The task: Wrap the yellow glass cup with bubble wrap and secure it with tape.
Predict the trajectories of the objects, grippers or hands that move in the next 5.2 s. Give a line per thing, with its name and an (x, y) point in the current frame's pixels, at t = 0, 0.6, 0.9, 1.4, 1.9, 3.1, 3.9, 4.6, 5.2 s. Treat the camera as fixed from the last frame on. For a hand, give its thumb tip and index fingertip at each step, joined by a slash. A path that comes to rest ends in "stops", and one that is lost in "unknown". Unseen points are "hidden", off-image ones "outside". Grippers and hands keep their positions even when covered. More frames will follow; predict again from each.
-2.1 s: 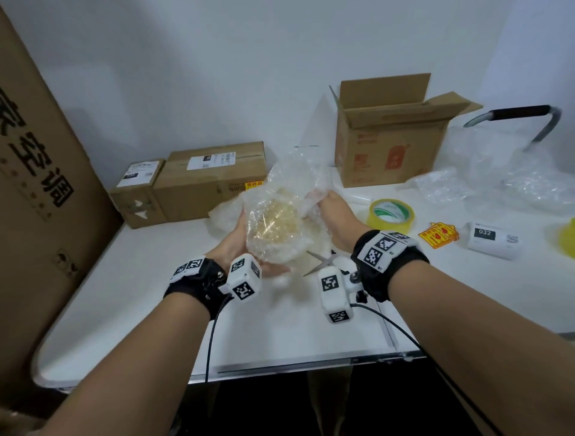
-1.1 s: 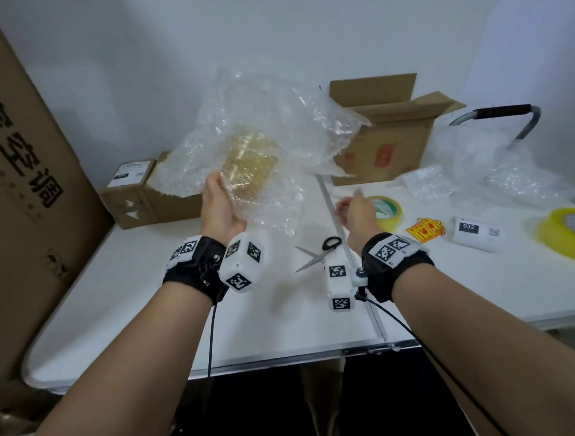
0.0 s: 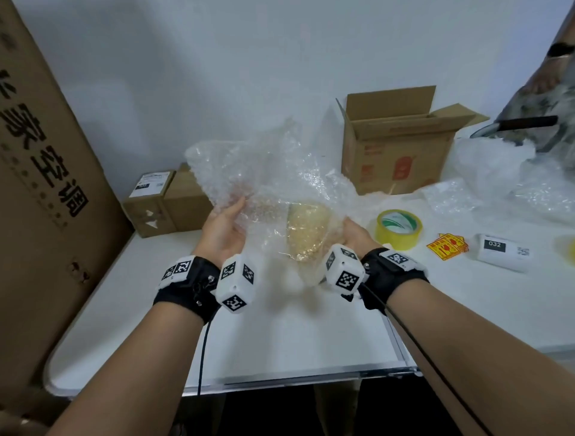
yellow glass cup: (307, 230) (309, 247) (303, 247) (303, 247) (303, 247) (315, 240) (295, 229) (301, 247) (309, 259)
bubble wrap sheet: (274, 198) (285, 216) (277, 219) (272, 226) (275, 224) (323, 218) (301, 211) (301, 239) (310, 252)
left hand: (249, 200)/(247, 193) (243, 214)/(247, 214) (226, 226)/(234, 230) (210, 255)/(193, 245) (205, 207)/(205, 213) (331, 279)/(348, 275) (286, 194)/(291, 180) (288, 216)/(295, 218) (308, 223)/(287, 242)
right hand: (345, 217)/(335, 230) (313, 211)/(329, 233) (319, 214)/(361, 214) (330, 223)/(345, 211) (332, 232)/(357, 218) (330, 218)/(351, 220) (318, 211)/(317, 198) (318, 247)/(313, 241) (326, 230)/(336, 234)

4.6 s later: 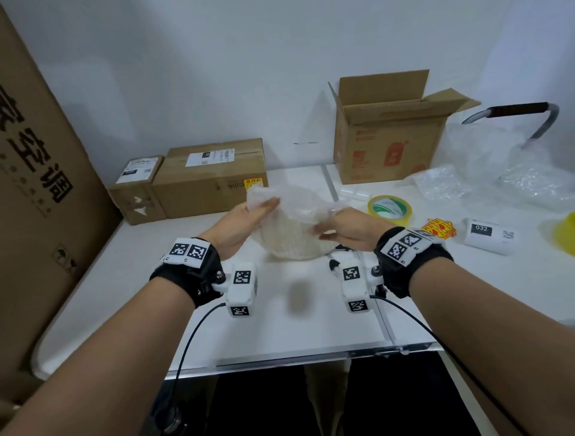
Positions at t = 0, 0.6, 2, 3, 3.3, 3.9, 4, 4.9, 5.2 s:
yellow glass cup: (291, 232) (300, 244) (296, 248) (271, 250) (276, 250) (286, 248) (284, 248) (278, 236) (285, 229)
bubble wrap sheet: (291, 223) (301, 237) (297, 243) (273, 243) (276, 246) (288, 243) (285, 241) (281, 226) (289, 222)
left hand: (278, 200)/(285, 203) (298, 207)/(278, 227) (295, 220)/(277, 220) (270, 242)/(245, 186) (266, 236)/(284, 204) (286, 262)/(279, 206) (283, 257)/(275, 206) (283, 231)/(265, 193) (289, 227)/(268, 192)
right hand: (308, 231)/(303, 225) (317, 214)/(327, 219) (304, 222)/(300, 227) (284, 216)/(273, 208) (282, 217)/(290, 189) (297, 206)/(301, 201) (322, 208)/(318, 204) (335, 211)/(331, 194) (355, 210)/(360, 189)

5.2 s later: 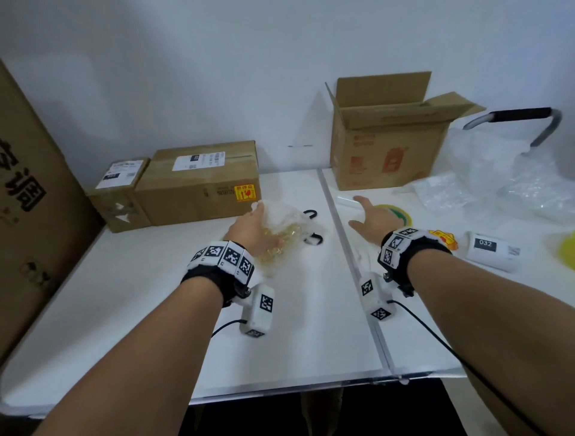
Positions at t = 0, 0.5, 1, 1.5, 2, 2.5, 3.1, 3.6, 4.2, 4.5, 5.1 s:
yellow glass cup: (277, 241) (276, 243) (277, 251) (275, 249) (264, 249) stops
bubble wrap sheet: (281, 234) (282, 235) (278, 243) (274, 248) (261, 253) stops
yellow tape roll with green-and-white core: (394, 218) (371, 203) (323, 211) (283, 204) (271, 214) (258, 195) (269, 201) (267, 202) (267, 204) (265, 204) (265, 199)
left hand: (281, 239)/(259, 200) (278, 242)/(258, 205) (281, 247)/(260, 206) (286, 243)/(267, 218) (263, 198)/(263, 180) (242, 185)/(239, 204) (253, 187)/(255, 179) (259, 192)/(261, 206) (261, 197)/(263, 210) (247, 194)/(252, 180) (255, 192)/(258, 196)
right hand: (351, 220)/(357, 198) (371, 197)/(365, 191) (328, 180)/(323, 174) (303, 168)/(293, 176) (283, 174)/(279, 188) (276, 194)/(274, 198) (277, 196)/(266, 198) (279, 197)/(267, 198) (277, 191)/(269, 194) (272, 196)/(266, 199) (279, 190)/(265, 194)

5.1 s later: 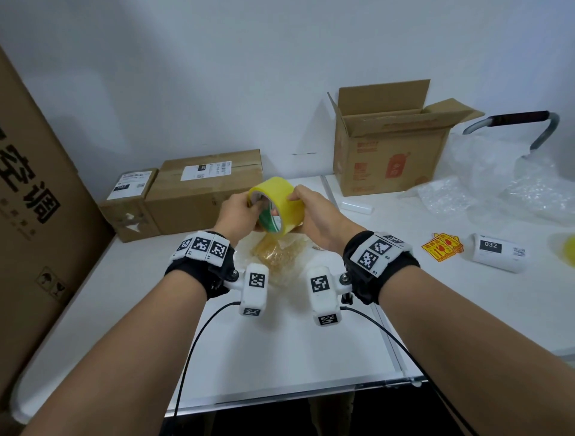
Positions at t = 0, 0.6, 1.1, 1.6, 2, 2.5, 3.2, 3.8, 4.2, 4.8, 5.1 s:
yellow tape roll with green-and-white core: (276, 207) (277, 208) (276, 213) (274, 214) (273, 215) (273, 216) (272, 216) (264, 219) (270, 227) stops
left hand: (264, 200)/(267, 204) (270, 207)/(271, 208) (269, 209)/(270, 211) (268, 212)/(269, 214) (267, 214)/(269, 216) (266, 215)/(269, 218) (266, 217)/(268, 218) (220, 197)/(231, 181) (266, 215)/(268, 209) (257, 218)/(261, 212) (252, 207)/(263, 200)
right hand: (289, 198)/(275, 202) (286, 196)/(277, 201) (286, 201)/(277, 205) (291, 216)/(277, 215) (283, 205)/(276, 210) (286, 211)/(278, 210) (287, 209)/(276, 210) (275, 232)/(263, 220) (266, 224)/(259, 218) (266, 221)/(262, 216) (264, 223)/(257, 216)

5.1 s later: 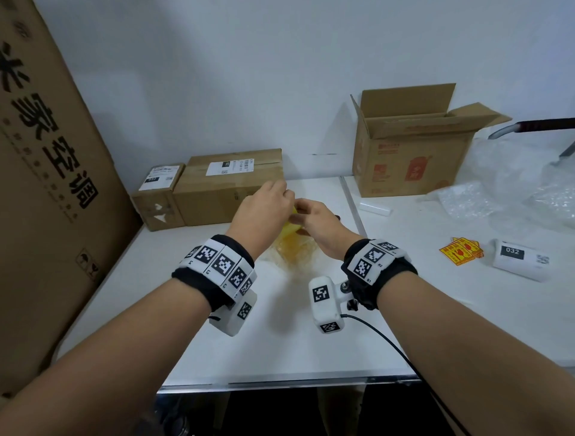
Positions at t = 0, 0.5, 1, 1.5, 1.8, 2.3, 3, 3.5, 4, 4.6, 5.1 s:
yellow glass cup: (293, 247) (293, 247) (293, 247) (293, 247) (293, 247) (293, 247) (293, 247) (293, 251) (294, 251) (291, 251) (300, 257)
yellow tape roll with green-and-white core: (289, 221) (286, 214) (283, 206) (288, 217) (289, 221) (289, 219) (299, 200) (308, 202) (322, 214) (314, 226) (323, 221)
left hand: (275, 201)/(285, 195) (294, 192)/(297, 192) (294, 200)/(304, 197) (271, 209)/(277, 208) (271, 209)/(278, 212) (286, 197)/(294, 192) (272, 196)/(252, 178) (304, 254)/(283, 218) (300, 251)/(290, 220) (295, 225)/(288, 221) (300, 236)/(296, 217)
right hand: (285, 217)/(279, 211) (293, 221)/(285, 216) (289, 217)/(283, 209) (286, 211)/(282, 207) (285, 212)/(284, 204) (286, 211)/(288, 187) (315, 194)/(314, 192) (328, 199)/(331, 197) (312, 183)/(309, 187) (304, 193)/(301, 199) (305, 189)/(302, 195)

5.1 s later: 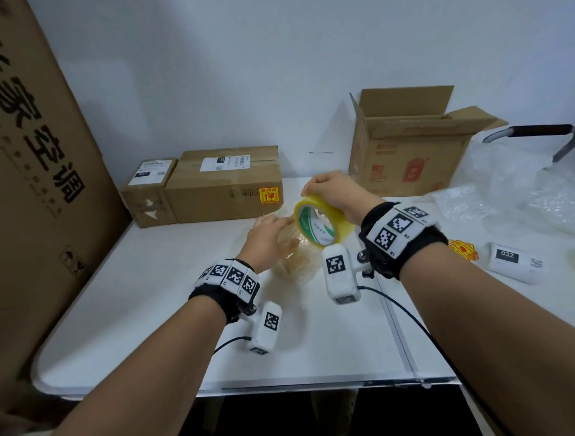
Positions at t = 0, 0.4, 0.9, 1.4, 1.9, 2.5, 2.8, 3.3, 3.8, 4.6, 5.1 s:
bubble wrap sheet: (296, 254) (294, 249) (294, 249) (294, 249) (294, 249) (294, 249) (294, 249) (294, 249) (294, 249) (308, 262) (303, 253)
yellow tape roll with green-and-white core: (322, 221) (313, 224) (311, 224) (313, 221) (298, 209) (306, 207) (305, 208) (319, 220) (325, 226) (306, 216) (332, 234)
left hand: (297, 236)/(293, 216) (288, 227)/(291, 218) (294, 194)/(290, 201) (294, 195)/(292, 203) (277, 206)/(279, 208) (287, 200)/(285, 203) (281, 208)/(287, 211) (286, 233)/(289, 238) (301, 234)/(307, 224) (318, 242)/(295, 222) (298, 228)/(294, 227)
right hand: (304, 188)/(301, 194) (300, 187)/(293, 196) (298, 189)/(292, 197) (288, 187)/(304, 205) (307, 196)/(304, 212) (314, 188)/(309, 207) (311, 189)/(310, 212) (316, 196)/(323, 215) (319, 202)/(325, 218) (305, 191)/(307, 215) (331, 199)/(351, 218)

